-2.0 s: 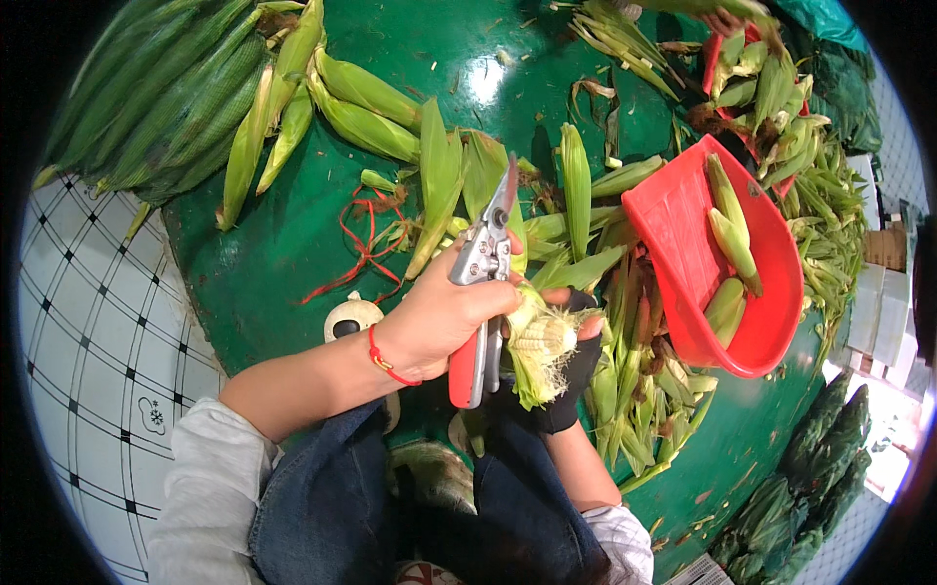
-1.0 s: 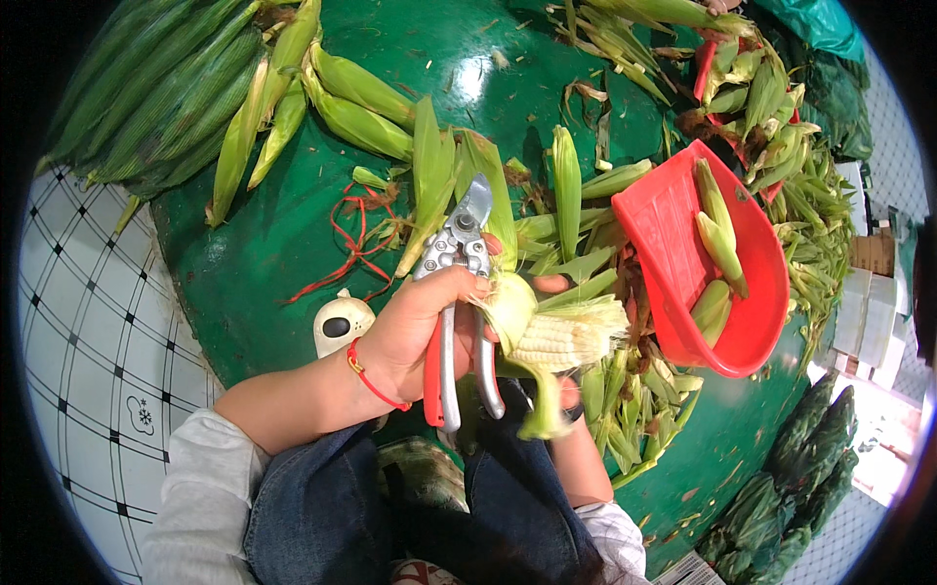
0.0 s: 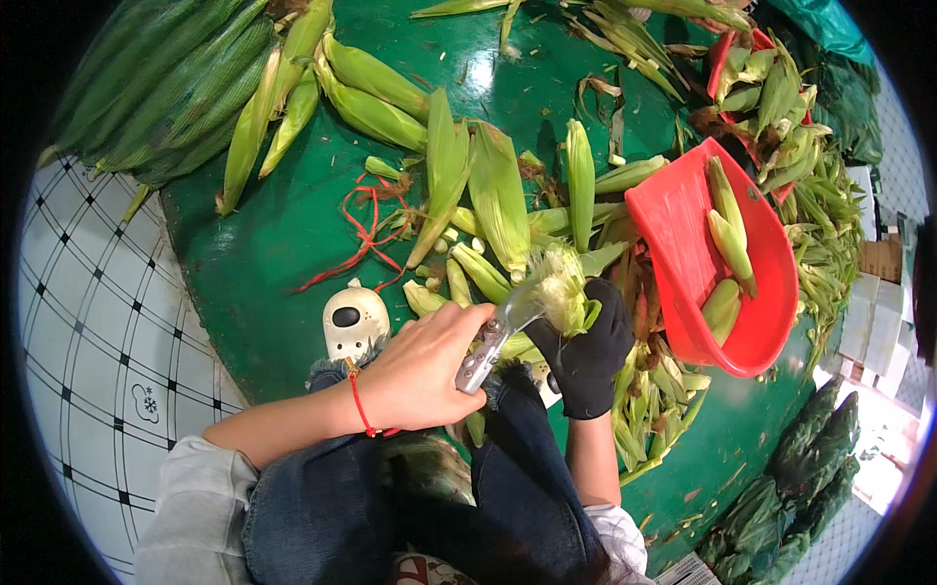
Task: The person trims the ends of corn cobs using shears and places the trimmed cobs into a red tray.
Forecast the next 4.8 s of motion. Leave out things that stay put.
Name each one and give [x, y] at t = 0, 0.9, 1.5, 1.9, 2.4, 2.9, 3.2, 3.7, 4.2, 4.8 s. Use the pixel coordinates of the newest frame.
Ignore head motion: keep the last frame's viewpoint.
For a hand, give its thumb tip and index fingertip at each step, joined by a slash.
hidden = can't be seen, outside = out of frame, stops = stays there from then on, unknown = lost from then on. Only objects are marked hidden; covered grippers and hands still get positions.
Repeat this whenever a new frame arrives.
pruning shears with red handles: [488, 341] [475, 284] [456, 268] [452, 327] [491, 335] [288, 145] [295, 182] [270, 369] [360, 293] [486, 321]
corn cob in green husk: [562, 292] [527, 354] [519, 328] [508, 339] [563, 312] [734, 285] [714, 238] stops
corn cob in green husk: [293, 120] [293, 120] [293, 120] [293, 120] [293, 120] [293, 120] [302, 111] [406, 277] [550, 281] [636, 315]
left hand: [478, 387]/[488, 314] [509, 324]/[517, 270] [504, 306]/[505, 254] [480, 376]/[475, 324] [503, 369]/[505, 309] [291, 171]/[272, 149] [315, 177]/[305, 175] [286, 397]/[278, 362] [355, 316]/[366, 278] [493, 345]/[512, 306]
right hand: [529, 320]/[584, 284] [496, 367]/[505, 308] [483, 347]/[518, 270] [573, 268]/[554, 265] [549, 338]/[540, 309] [720, 319]/[712, 296] [585, 290]/[558, 277] [476, 247]/[441, 245] [657, 292]/[639, 262] [739, 378]/[735, 333]

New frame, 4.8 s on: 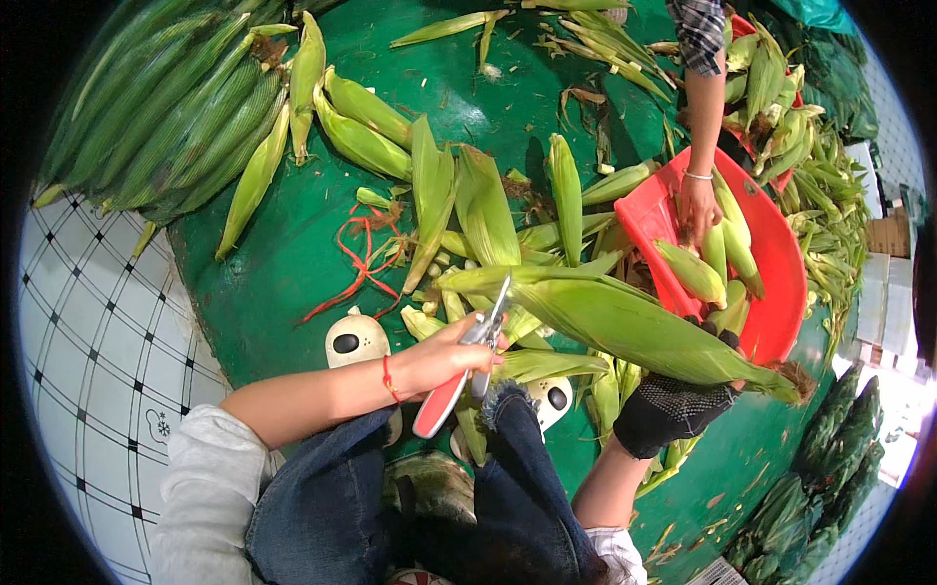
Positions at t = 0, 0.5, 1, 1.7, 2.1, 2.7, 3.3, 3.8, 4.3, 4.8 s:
pruning shears with red handles: [477, 344] [424, 371] [474, 357] [492, 325] [473, 301] [460, 284] [439, 294] [475, 283] [451, 309] [405, 263]
corn cob in green husk: [630, 328] [681, 340] [563, 342] [528, 296] [516, 334] [499, 304] [500, 318] [483, 341] [493, 376] [467, 321]
left hand: [484, 367]/[504, 327] [420, 394]/[421, 372] [493, 412]/[495, 346] [465, 343]/[502, 290] [500, 340]/[497, 288] [488, 300]/[493, 259] [459, 345]/[481, 288] [476, 311]/[485, 268] [461, 353]/[489, 303] [418, 284]/[447, 244]
right hand: [740, 384]/[733, 337] [767, 358]/[748, 311] [667, 302]/[636, 273] [529, 341]/[557, 302] [501, 370]/[537, 319] [510, 314]/[539, 318] [563, 300]/[559, 287] [514, 325]/[520, 307] [558, 317]/[536, 311] [540, 342]/[561, 301]

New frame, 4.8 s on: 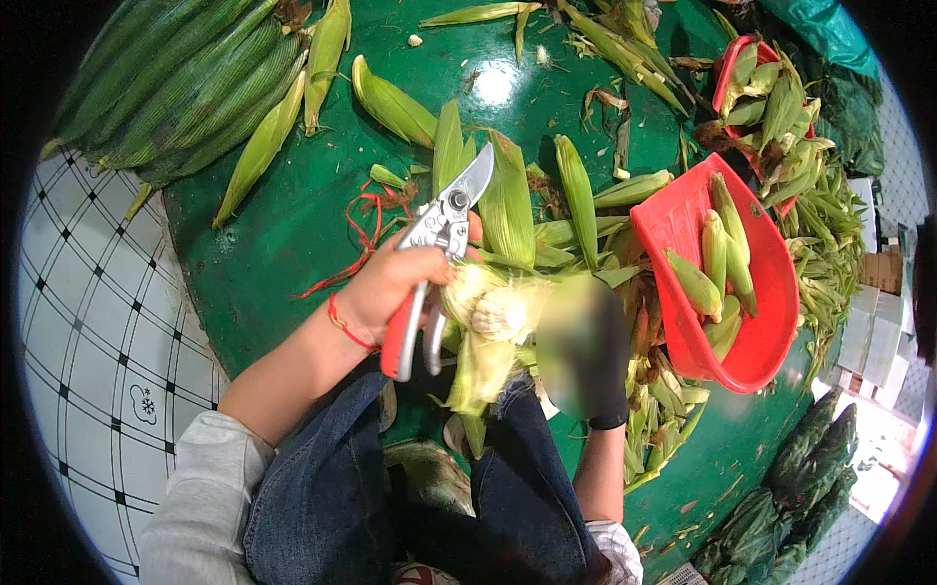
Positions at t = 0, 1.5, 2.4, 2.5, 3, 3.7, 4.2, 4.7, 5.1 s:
pruning shears with red handles: [435, 249] [448, 320] [458, 296] [453, 323] [482, 361] [403, 231] [402, 158] [446, 101] [485, 278]
corn cob in green husk: [498, 314] [494, 327] [576, 301] [610, 305] [620, 328] [734, 288] [742, 285] stops
corn cob in green husk: [395, 110] [395, 110] [395, 110] [395, 110] [395, 110] [395, 110] [395, 110] [495, 104] [596, 247]
broad green corn husk: [505, 202] [505, 202] [505, 202] [505, 202] [505, 202] [505, 202] [574, 243] [548, 209] [548, 209]
left hand: [448, 273]/[479, 233] [469, 366]/[476, 294] [493, 286]/[500, 274] [475, 310]/[486, 305] [503, 362]/[515, 348] [418, 259]/[414, 227] [398, 175]/[402, 144] [451, 140]/[461, 96] [515, 315]/[493, 247]
right hand: [552, 339]/[576, 300] [617, 319]/[645, 303] [595, 304]/[589, 285] [629, 312]/[630, 291] [613, 335]/[638, 317] [658, 270]/[661, 241] [483, 281]/[493, 247] [509, 276]/[533, 226] [576, 265]/[583, 239]

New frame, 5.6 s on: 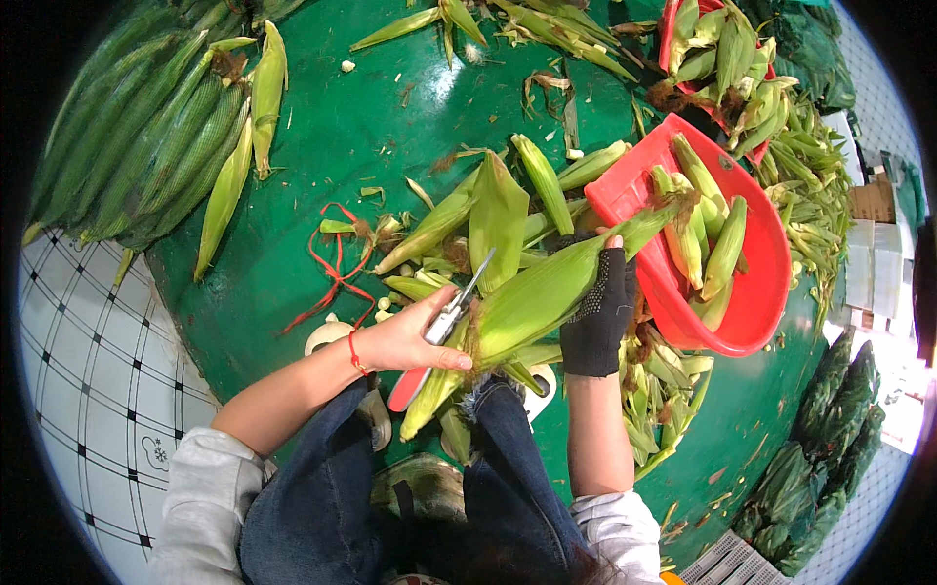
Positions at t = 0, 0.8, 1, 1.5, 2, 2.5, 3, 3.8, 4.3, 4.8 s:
pruning shears with red handles: [444, 325] [356, 237] [271, 201] [247, 231] [354, 284] [358, 281] [431, 281] [421, 286] [389, 257] [397, 253]
corn cob in green husk: [225, 199] [225, 199] [225, 199] [272, 223] [376, 270] [492, 225] [476, 272] [520, 223] [501, 295] [460, 301]
left hand: [471, 368]/[474, 308] [367, 258]/[361, 213] [282, 214]/[263, 190] [265, 206]/[254, 200] [365, 228]/[404, 234] [378, 259]/[383, 256] [454, 329]/[438, 251] [418, 310]/[437, 222] [422, 284]/[411, 231] [429, 286]/[431, 227]
right hand: [616, 243]/[596, 235] [631, 379]/[643, 347] [597, 443]/[606, 426] [530, 339]/[526, 321] [394, 320]/[364, 287] [599, 250]/[589, 195] [541, 243]/[538, 232] [522, 277]/[556, 217] [489, 331]/[510, 275] [458, 337]/[480, 275]

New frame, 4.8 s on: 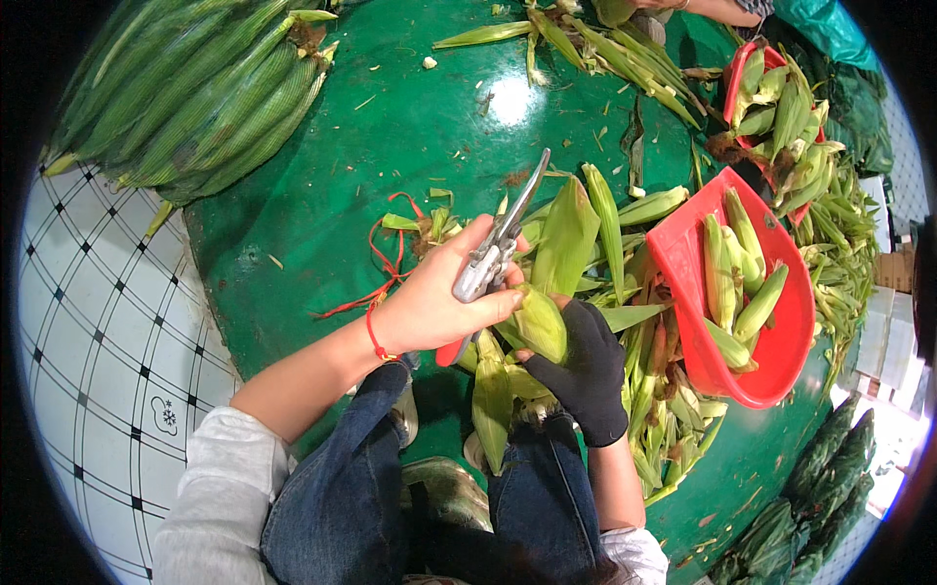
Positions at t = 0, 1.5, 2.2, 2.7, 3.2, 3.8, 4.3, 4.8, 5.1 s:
pruning shears with red handles: [486, 266] [519, 270] [510, 257] [505, 268] [500, 274] [490, 320] [517, 319] [514, 300] [544, 331]
corn cob in green husk: [540, 323] [551, 330] [595, 312] [561, 344] [555, 324] [565, 345] [579, 357] [576, 364] [597, 393]
left hand: [513, 304]/[523, 247] [544, 317]/[561, 254] [533, 283]/[550, 235] [505, 317]/[545, 272] [533, 306]/[528, 260] [531, 349]/[517, 296] [530, 360]/[538, 290] [529, 338]/[547, 299] [563, 379]/[585, 328]
right hand: [524, 355]/[557, 300] [551, 340]/[575, 335] [654, 294]/[640, 282] [577, 330]/[590, 270] [564, 315]/[546, 318] [589, 313]/[554, 314] [571, 341]/[585, 325] [634, 344]/[575, 328] [642, 338]/[599, 349]

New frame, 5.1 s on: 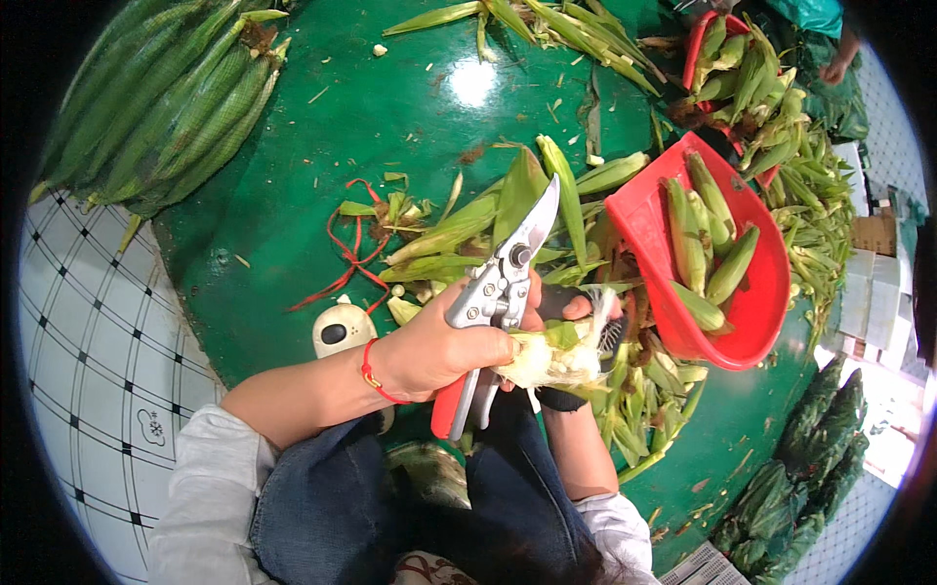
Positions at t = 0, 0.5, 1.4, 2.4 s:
pruning shears with red handles: [492, 300] [464, 272] [453, 271] [382, 227]
corn cob in green husk: [549, 358] [533, 289] [510, 337] hidden
left hand: [515, 346]/[535, 295] [494, 291]/[501, 253] [463, 305]/[490, 271] [386, 253]/[369, 223]
right hand: [605, 304]/[561, 317] [556, 299]/[604, 254] [495, 353]/[527, 314] [562, 494]/[571, 493]

